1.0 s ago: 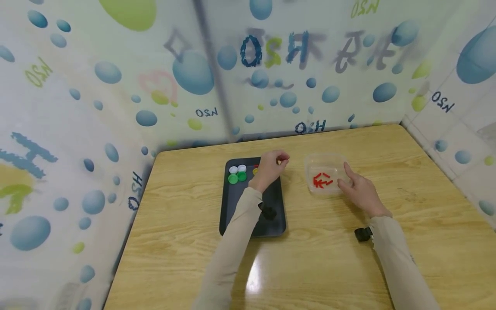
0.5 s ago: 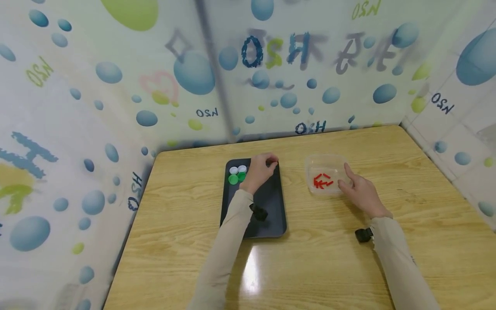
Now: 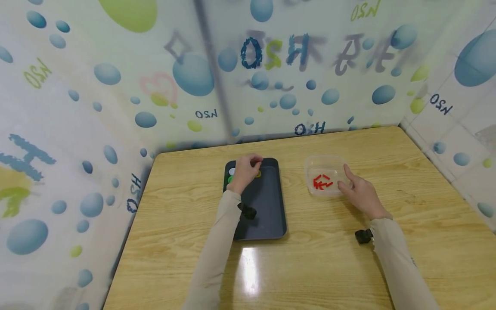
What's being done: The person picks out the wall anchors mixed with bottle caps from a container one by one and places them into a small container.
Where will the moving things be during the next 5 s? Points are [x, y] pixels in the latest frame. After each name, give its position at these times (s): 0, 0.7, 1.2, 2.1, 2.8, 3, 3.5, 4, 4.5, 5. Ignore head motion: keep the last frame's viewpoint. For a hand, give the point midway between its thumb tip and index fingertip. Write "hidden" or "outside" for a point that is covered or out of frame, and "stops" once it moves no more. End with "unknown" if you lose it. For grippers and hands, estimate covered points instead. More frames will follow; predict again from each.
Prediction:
red plastic wall anchor: [258, 166] [258, 166] [258, 166] [258, 166] [258, 168] [259, 168] [267, 166] [278, 160] [294, 161] [307, 164]
left hand: [258, 161] [253, 166] [254, 167] [253, 167] [253, 167] [254, 166] [262, 163] [273, 159] [289, 160] [302, 162]

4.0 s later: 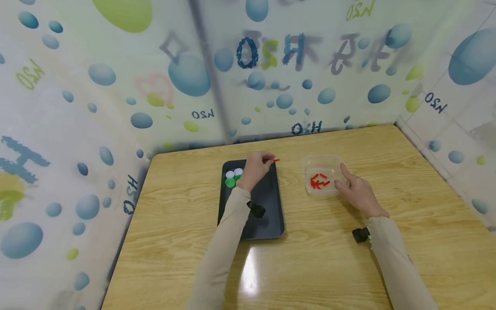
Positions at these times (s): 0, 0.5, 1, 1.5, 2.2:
red plastic wall anchor: [275, 160] [290, 160] [304, 163] [316, 168] [324, 176]
left hand: [270, 159] [286, 159] [299, 162] [311, 166] [320, 169]

